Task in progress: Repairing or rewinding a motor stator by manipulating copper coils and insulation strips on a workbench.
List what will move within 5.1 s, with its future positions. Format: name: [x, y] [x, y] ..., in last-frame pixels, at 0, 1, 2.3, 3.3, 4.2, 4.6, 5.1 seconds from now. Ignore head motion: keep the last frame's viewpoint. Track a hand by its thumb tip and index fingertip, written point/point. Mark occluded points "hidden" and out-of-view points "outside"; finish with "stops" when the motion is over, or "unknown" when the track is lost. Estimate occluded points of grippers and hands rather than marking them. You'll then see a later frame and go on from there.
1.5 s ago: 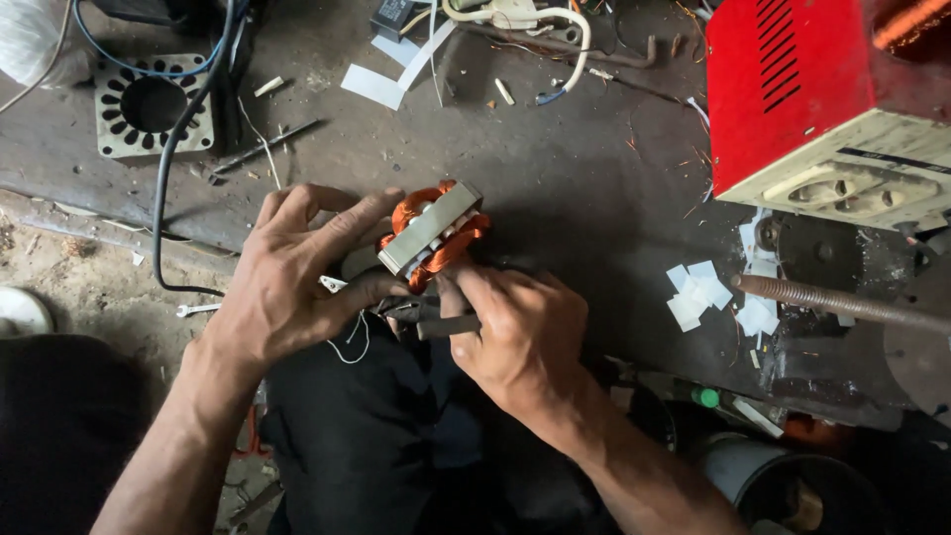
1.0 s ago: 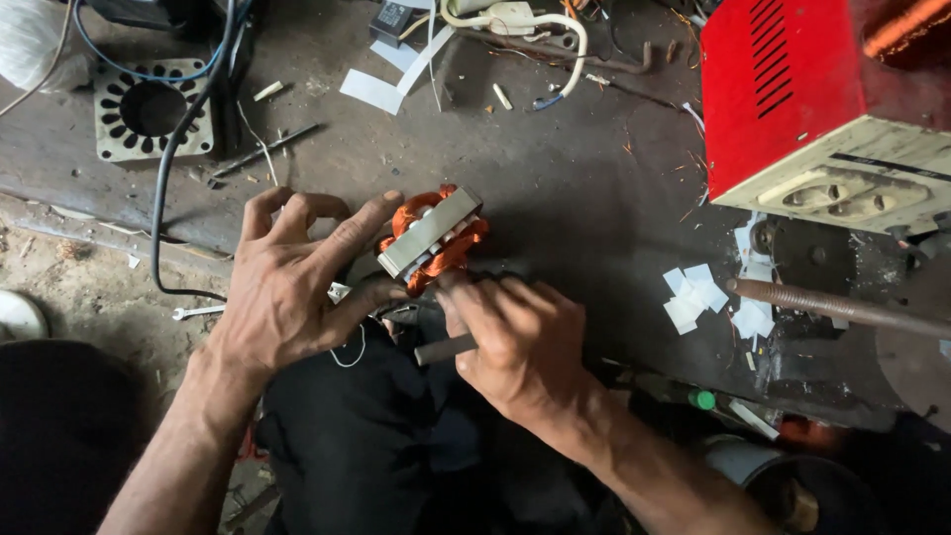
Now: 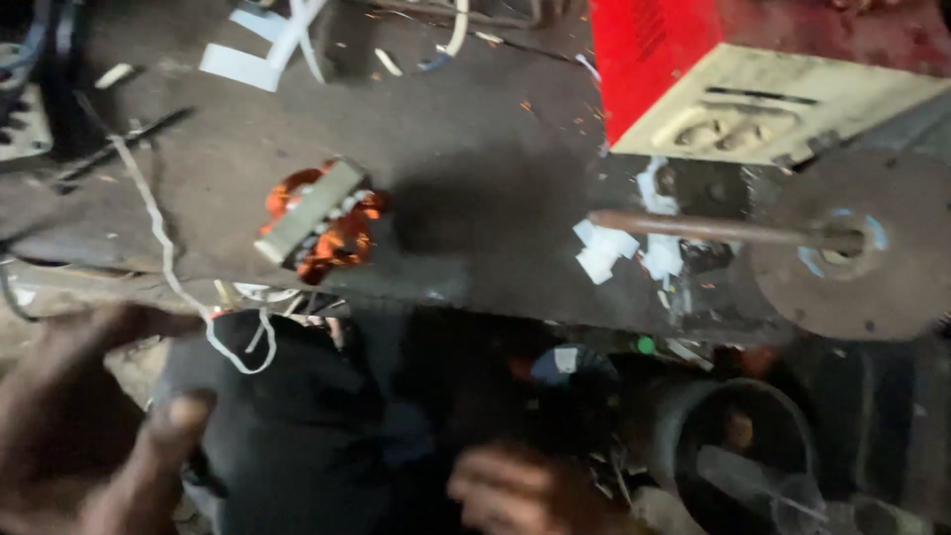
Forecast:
motor stator with copper coils: [316, 217] [316, 217] [316, 217] [316, 217] [306, 201] stops
small white insulation paper piece: hidden [473, 354] [423, 367] [419, 361] [309, 258] [315, 252] [317, 250]
left hand: [199, 407]/[124, 303] [464, 376]/[466, 369] [430, 387]/[420, 361] [424, 380]/[413, 353] [254, 274]/[260, 239] [259, 271]/[257, 240] [259, 268]/[266, 242]
right hand: [479, 514]/[464, 492] [485, 365]/[495, 348] [437, 382]/[424, 361] [448, 370]/[429, 350] [335, 264]/[328, 258] [340, 264]/[332, 254] [336, 253]/[338, 255]

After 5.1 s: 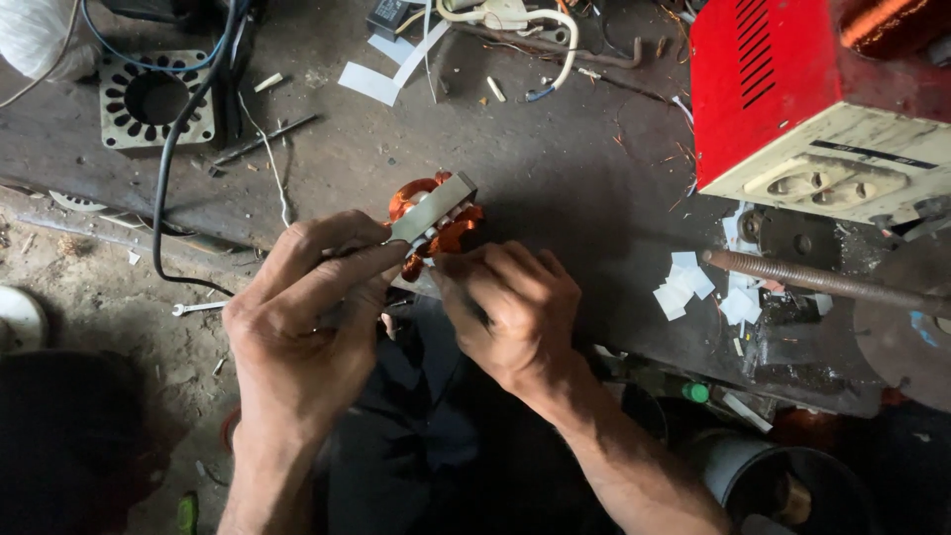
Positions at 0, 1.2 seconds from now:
right hand: [444, 268]/[448, 271] [462, 276]/[439, 247]

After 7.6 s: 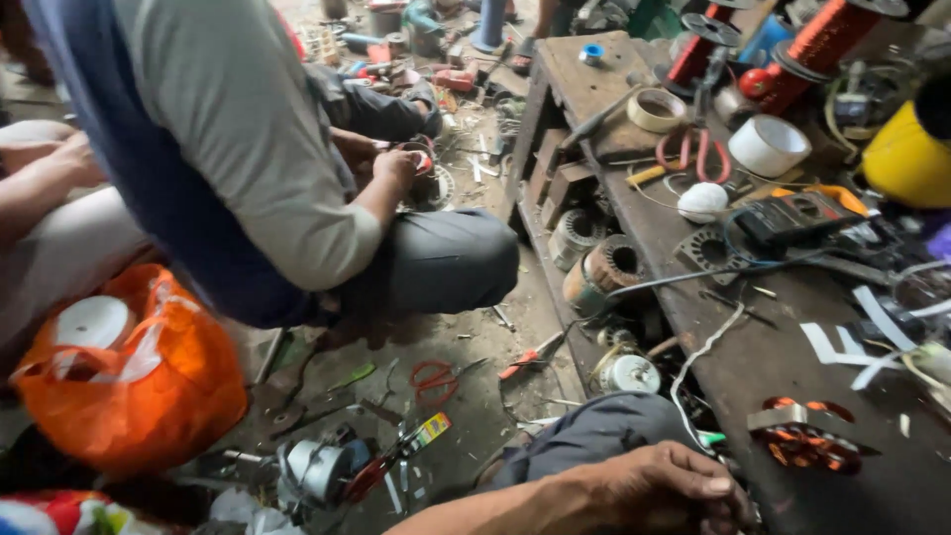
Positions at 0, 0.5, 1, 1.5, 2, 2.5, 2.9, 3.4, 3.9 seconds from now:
motor stator with copper coils: [802, 431] [802, 431] [802, 431] [802, 431] [937, 460] [934, 448] [909, 439] [863, 435] [859, 447]
flat pointed stick tool: hidden hidden outside outside outside [806, 528] [815, 523] [815, 519] [827, 527]
left hand: [720, 489]/[739, 508] [853, 442]/[845, 435] [770, 456]/[776, 416] [760, 395]/[762, 379] [786, 447]/[784, 426] [790, 443]/[786, 423] [790, 442]/[787, 425] [795, 424]/[802, 385] [785, 435]/[787, 401]

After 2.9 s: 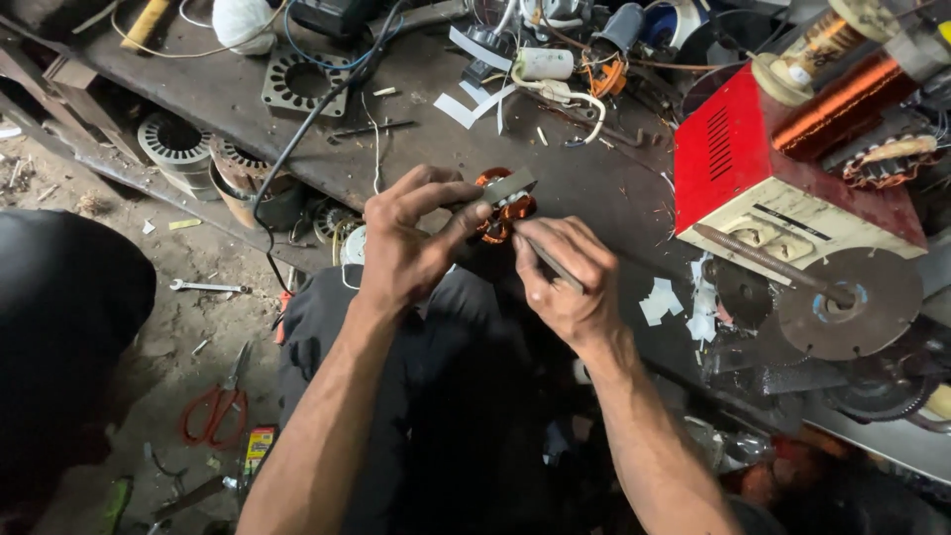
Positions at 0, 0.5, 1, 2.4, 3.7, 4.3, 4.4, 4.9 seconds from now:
motor stator with copper coils: [502, 198] [478, 216] [500, 211] [517, 204] [579, 184] [543, 181] [547, 185] [554, 186]
left hand: [493, 208]/[483, 194] [488, 188]/[478, 139] [493, 198]/[483, 160] [497, 192]/[487, 170] [493, 200]/[495, 145] [489, 200]/[488, 140] stops
right hand: [521, 231]/[517, 226] [513, 231]/[508, 226] [523, 229]/[519, 227] [512, 235]/[513, 233] [520, 269]/[516, 244] [523, 235]/[516, 227] [523, 233]/[517, 226] [532, 246]/[533, 230]

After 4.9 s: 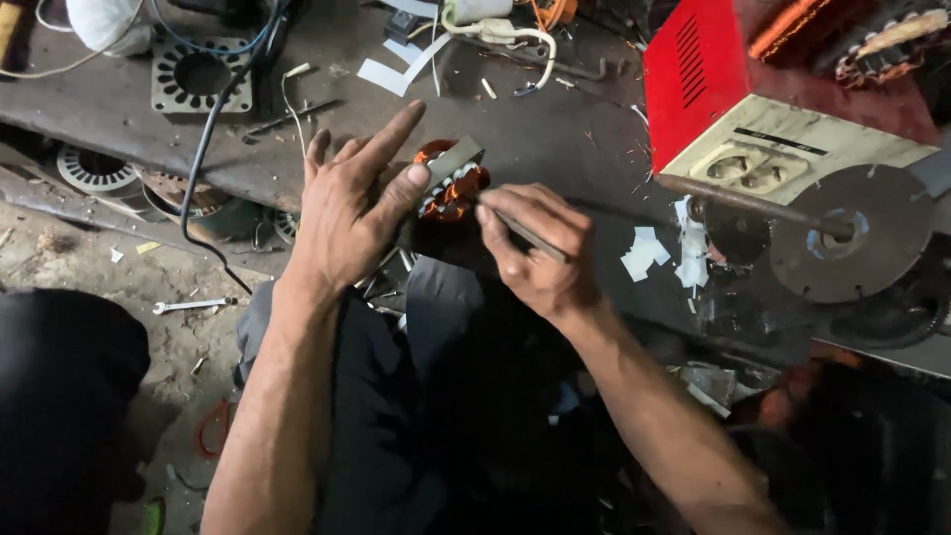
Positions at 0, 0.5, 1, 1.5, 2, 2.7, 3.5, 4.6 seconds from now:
flat pointed stick tool: [525, 232] [525, 239] [510, 232] [522, 239] [512, 251] [516, 267] [511, 248] [507, 262]
right hand: [487, 217]/[484, 199] [488, 219]/[482, 204] [481, 217]/[474, 201] [481, 208]/[477, 204] [476, 218]/[470, 215] [483, 231]/[479, 224] [478, 218]/[475, 214] [482, 227]/[476, 223]

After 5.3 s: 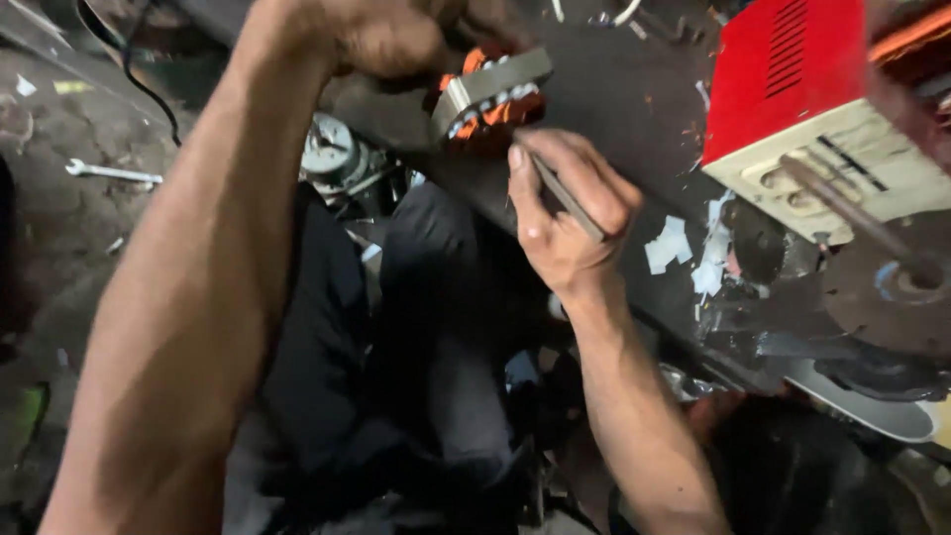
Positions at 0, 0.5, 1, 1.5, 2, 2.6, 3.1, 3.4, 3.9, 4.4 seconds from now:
flat pointed stick tool: [559, 190] [541, 193] [556, 184] [545, 212] [563, 181] [549, 204] [560, 203] [589, 244] [489, 206] [491, 202]
right hand: [517, 142]/[517, 140] [503, 153]/[505, 135] [513, 153]/[515, 137] [513, 168]/[513, 147] [522, 147]/[525, 135] [524, 171]/[524, 152] [522, 172]/[523, 147] [548, 183]/[529, 167] [499, 171]/[506, 150] [503, 171]/[507, 153]

